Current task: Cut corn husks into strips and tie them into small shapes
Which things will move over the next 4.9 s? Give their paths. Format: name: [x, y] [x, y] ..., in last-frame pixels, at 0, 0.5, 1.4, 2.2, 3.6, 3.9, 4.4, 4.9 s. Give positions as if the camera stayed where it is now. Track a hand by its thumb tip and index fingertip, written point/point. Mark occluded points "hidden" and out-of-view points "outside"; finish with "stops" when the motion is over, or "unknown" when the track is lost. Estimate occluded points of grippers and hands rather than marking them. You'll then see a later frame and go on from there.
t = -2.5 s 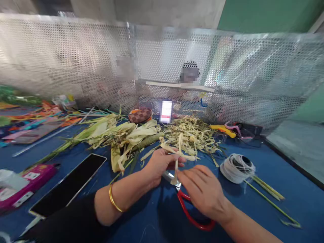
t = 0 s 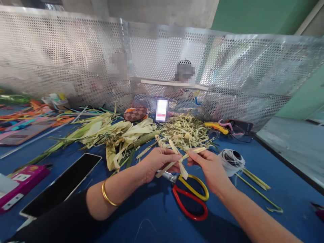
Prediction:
scissors with red and yellow handles: [181, 187] [181, 187] [178, 203] stops
small knotted corn husk shape: [180, 159] [173, 148] [166, 143] [172, 156] [171, 174] stops
large green-yellow corn husk: [256, 179] [256, 179] [256, 179] [257, 178] [177, 159] [178, 157] [172, 154] [174, 149]
left hand: [183, 158]/[182, 159] [175, 148]/[174, 149] [168, 141]/[167, 144] [168, 158]/[170, 161] [177, 151]/[176, 157] [177, 151]/[176, 156] [183, 157]/[179, 154] [169, 150]/[164, 134]
right hand: [188, 152]/[187, 155] [190, 152]/[187, 149] [190, 207]/[177, 196] [246, 164]/[249, 166] [174, 157]/[179, 162] [177, 155]/[180, 163] [179, 160]/[181, 167] [180, 157]/[181, 164]

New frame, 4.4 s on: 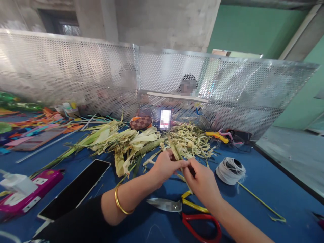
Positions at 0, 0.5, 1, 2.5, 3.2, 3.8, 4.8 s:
large green-yellow corn husk: [180, 159] [181, 155] [181, 156] [200, 162] [193, 178] [197, 185] [194, 191]
left hand: [189, 162]/[185, 160] [175, 156]/[171, 142] [178, 156]/[179, 154] [188, 159]/[184, 163] [191, 161]/[185, 161] [193, 165]/[188, 165] [187, 160]/[188, 167]
right hand: [185, 166]/[186, 173] [186, 163]/[187, 170] [185, 163]/[187, 167] [200, 164]/[194, 162] [189, 164]/[190, 165] [195, 157]/[196, 162] [190, 160]/[190, 163]

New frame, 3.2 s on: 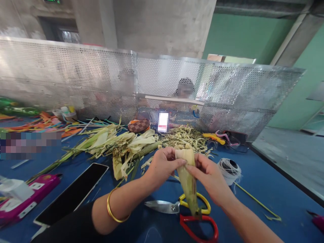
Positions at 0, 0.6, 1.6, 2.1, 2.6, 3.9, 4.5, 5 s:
large green-yellow corn husk: [188, 178] [192, 185] [190, 192] [187, 193] [184, 192] [186, 178] [182, 178] [180, 175]
left hand: [187, 163]/[182, 163] [189, 166]/[184, 167] [184, 161]/[184, 169] [184, 161]/[184, 169] [185, 159]/[184, 165] [187, 158]/[183, 167] [184, 157]/[180, 168] [179, 151]/[177, 163]
right hand: [185, 165]/[187, 166] [191, 159]/[193, 163] [186, 162]/[186, 164] [187, 164]/[187, 167] [185, 163]/[189, 167] [190, 160]/[192, 165] [190, 162]/[191, 166] [180, 166]/[181, 168]

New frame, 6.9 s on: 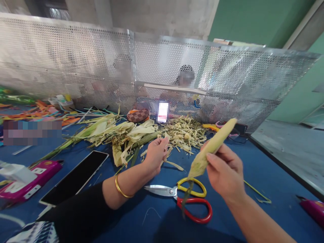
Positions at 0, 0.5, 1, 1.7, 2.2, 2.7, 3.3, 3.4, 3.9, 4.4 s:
scissors with red and yellow handles: [181, 195] [181, 195] [181, 195] [181, 195] [181, 195] [179, 194] [206, 166] [205, 164] [199, 168] [200, 167]
large green-yellow corn husk: [209, 152] [243, 146] [249, 171] stops
pale flat corn husk strip: [166, 142] [177, 140] [192, 150] [185, 160] [180, 163] [168, 149] [162, 136] [164, 137] [170, 143] [169, 144]
left hand: [171, 136]/[166, 146] [180, 145]/[175, 149] [190, 161]/[185, 163] [189, 160]/[185, 160] [190, 155]/[186, 160] [178, 142]/[174, 143] [168, 133]/[166, 134] [171, 135]/[169, 136] [180, 142]/[175, 143] [180, 142]/[175, 144]
right hand: [205, 151]/[204, 149] [249, 150]/[249, 153] [191, 149]/[189, 151] [193, 148]/[192, 149] [188, 152]/[186, 157] [196, 206]/[176, 189] [198, 169]/[196, 151] [197, 169]/[194, 152] [192, 171]/[188, 156] [191, 170]/[186, 157]

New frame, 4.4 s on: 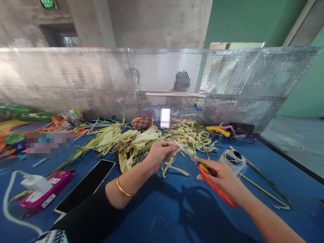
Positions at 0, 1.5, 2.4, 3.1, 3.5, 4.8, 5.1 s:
scissors with red and yellow handles: [204, 171] [199, 176] [199, 176] [199, 176] [199, 176] [201, 167] [197, 164]
pale flat corn husk strip: [172, 149] [180, 153] [191, 148] [173, 157] [171, 158] [162, 138] [159, 137]
left hand: [182, 146]/[178, 149] [177, 143]/[170, 149] [179, 148]/[173, 146] [181, 164]/[179, 169] [180, 163]/[177, 166] [173, 136]/[169, 137] [171, 134]/[169, 136]
right hand: [196, 174]/[191, 162] [187, 163]/[188, 169] [201, 159]/[202, 162] [186, 180]/[182, 180] [188, 180]/[183, 180] [199, 173]/[194, 167] [189, 166]/[189, 158]

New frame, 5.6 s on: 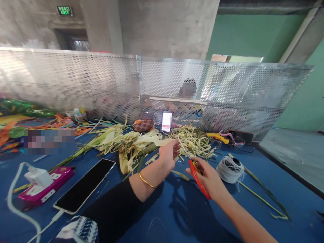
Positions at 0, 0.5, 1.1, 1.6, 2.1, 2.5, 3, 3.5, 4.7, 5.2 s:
scissors with red and yellow handles: [194, 169] [195, 169] [199, 176] [197, 191] stops
pale flat corn husk strip: [165, 142] [166, 143] [172, 137] [186, 170] [187, 168] [179, 161] [181, 160] stops
left hand: [177, 141]/[177, 142] [180, 141]/[179, 142] [188, 142]/[186, 146] [194, 188]/[187, 189] [194, 176]/[186, 179] [186, 171]/[181, 174] [188, 171]/[183, 173] [185, 170]/[186, 174] [186, 172]/[183, 175] [185, 174]/[184, 177]
right hand: [187, 169]/[188, 160] [185, 166]/[185, 162] [201, 174]/[203, 176] [185, 177]/[190, 180] [185, 171]/[188, 174] [186, 176]/[183, 173] [186, 174]/[185, 177] [185, 173]/[187, 178] [188, 173]/[183, 174] [190, 173]/[184, 176]

